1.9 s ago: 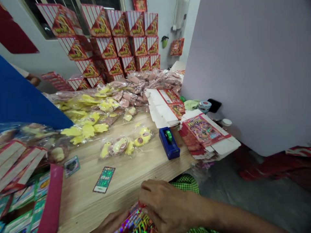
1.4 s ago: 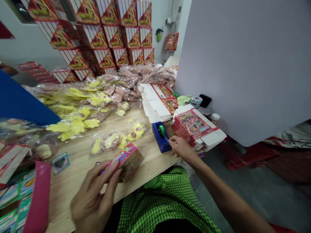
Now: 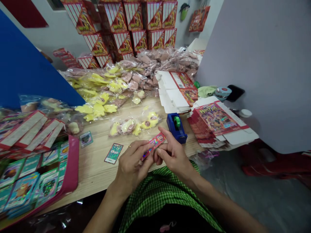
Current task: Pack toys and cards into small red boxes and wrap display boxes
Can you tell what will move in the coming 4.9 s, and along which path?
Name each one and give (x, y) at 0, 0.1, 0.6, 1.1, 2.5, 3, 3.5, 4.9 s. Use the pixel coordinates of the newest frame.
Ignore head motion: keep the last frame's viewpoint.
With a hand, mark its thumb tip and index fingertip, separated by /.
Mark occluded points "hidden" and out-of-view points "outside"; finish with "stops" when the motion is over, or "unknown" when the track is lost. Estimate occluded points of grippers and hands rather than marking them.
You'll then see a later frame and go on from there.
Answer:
small red printed box: (154, 145) (153, 146) (153, 142) (145, 158) hidden hidden (157, 161) (138, 161)
bagged yellow toy: (150, 121) (150, 121) (150, 121) (150, 121) (150, 121) (150, 121) (150, 121) (145, 140)
left hand: (151, 153)/(155, 146) (153, 151)/(155, 146) (149, 144)/(149, 145) (140, 164)/(135, 155) unknown
right hand: (155, 151)/(156, 128) (155, 151)/(157, 128) (158, 150)/(161, 131) (157, 128)/(148, 117) (185, 157)/(176, 149) unknown

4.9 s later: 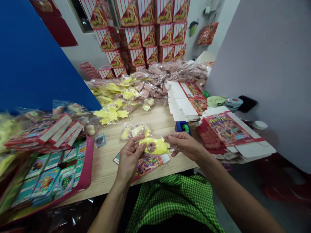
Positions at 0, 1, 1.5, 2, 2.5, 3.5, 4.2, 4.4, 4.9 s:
small red printed box: (148, 164) (148, 165) (147, 165) (144, 168) (144, 168) (144, 168) (158, 168) (162, 165) (146, 150)
bagged yellow toy: (155, 146) (163, 146) hidden hidden hidden hidden hidden hidden hidden
green trading card: (118, 158) (118, 158) (118, 158) (122, 174) (121, 165) (129, 152) (157, 129) (167, 130) (146, 138)
right hand: (166, 139)/(161, 141) (169, 136)/(162, 128) (154, 144)/(149, 145) (125, 190)/(119, 183) (132, 170)/(124, 170) (135, 149)/(136, 153) (163, 128)/(162, 130) (173, 127)/(168, 125) (155, 139)/(150, 141)

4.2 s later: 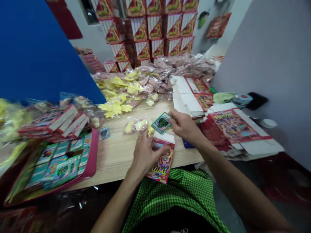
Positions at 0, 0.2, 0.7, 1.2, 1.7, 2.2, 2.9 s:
small red printed box: (161, 161) (165, 158) (151, 141) (142, 144) (145, 147) (144, 146) (156, 139)
green trading card: (162, 123) (171, 124) (151, 130) hidden hidden hidden hidden
left hand: (165, 145)/(150, 132) (172, 154)/(156, 131) (163, 147)/(134, 132) (134, 149)/(133, 142) (135, 149)/(138, 144) (138, 148)/(140, 141) (151, 144)/(154, 141)
right hand: (168, 122)/(167, 124) (178, 121)/(172, 120) (161, 131)/(155, 133) (160, 148)/(151, 141) (160, 142)/(156, 142) (158, 141)/(153, 142) (198, 132)/(195, 131)

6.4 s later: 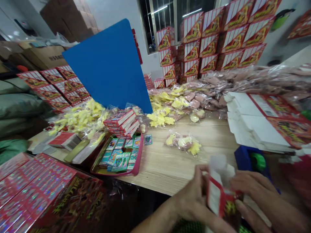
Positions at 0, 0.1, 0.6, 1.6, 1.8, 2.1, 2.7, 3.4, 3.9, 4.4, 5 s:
small red printed box: (225, 197) (210, 194) (217, 200) outside outside outside (208, 171) (210, 175) (217, 180) (217, 177) (198, 167)
left hand: outside/(215, 174) (223, 206)/(204, 163) (214, 185)/(210, 181) (207, 196)/(204, 191) (210, 197)/(209, 191) (204, 212)/(208, 202) (194, 172)/(202, 169) (206, 182)/(215, 181) (213, 188)/(220, 187) (213, 184)/(221, 179) (196, 162)/(193, 163)
right hand: (235, 197)/(222, 175) (235, 188)/(228, 162) (224, 177)/(218, 173) (235, 204)/(238, 216) (233, 201)/(237, 212) (233, 220)/(230, 225) (265, 184)/(263, 181) (264, 196)/(272, 209) (231, 190)/(216, 170) (220, 183)/(225, 159) (216, 182)/(217, 162)

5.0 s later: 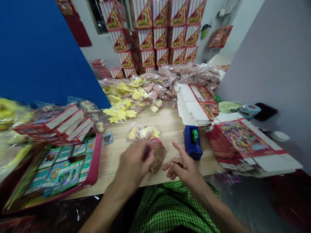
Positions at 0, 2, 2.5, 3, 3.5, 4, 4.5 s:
small red printed box: (155, 154) (153, 151) (140, 173) (140, 173) (140, 173) (140, 173) (146, 169)
green trading card: (69, 175) (69, 175) (69, 175) (92, 147) (81, 178) (100, 139) hidden
blue trading card: hidden hidden hidden hidden (64, 172) (50, 182) (141, 134)
left hand: (150, 151)/(149, 152) (165, 165)/(140, 134) (67, 177)/(56, 178) (57, 165)/(55, 166) (56, 171)/(50, 170) (36, 171)/(38, 170) (147, 156)/(134, 139)

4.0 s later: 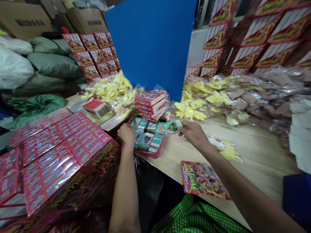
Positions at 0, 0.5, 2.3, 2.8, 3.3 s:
small red printed box: (204, 179) (211, 183) (221, 161) (231, 163) (228, 160)
blue trading card: (136, 138) (230, 145) (242, 160) (240, 165) hidden
left hand: (133, 127)/(133, 127) (224, 173)/(211, 144) (242, 180)/(214, 149) (221, 157)/(216, 151) (227, 155)/(217, 145)
right hand: (178, 128)/(179, 132) (240, 146)/(246, 155) (262, 180)/(248, 164) (271, 185)/(269, 170) (264, 181)/(246, 164)

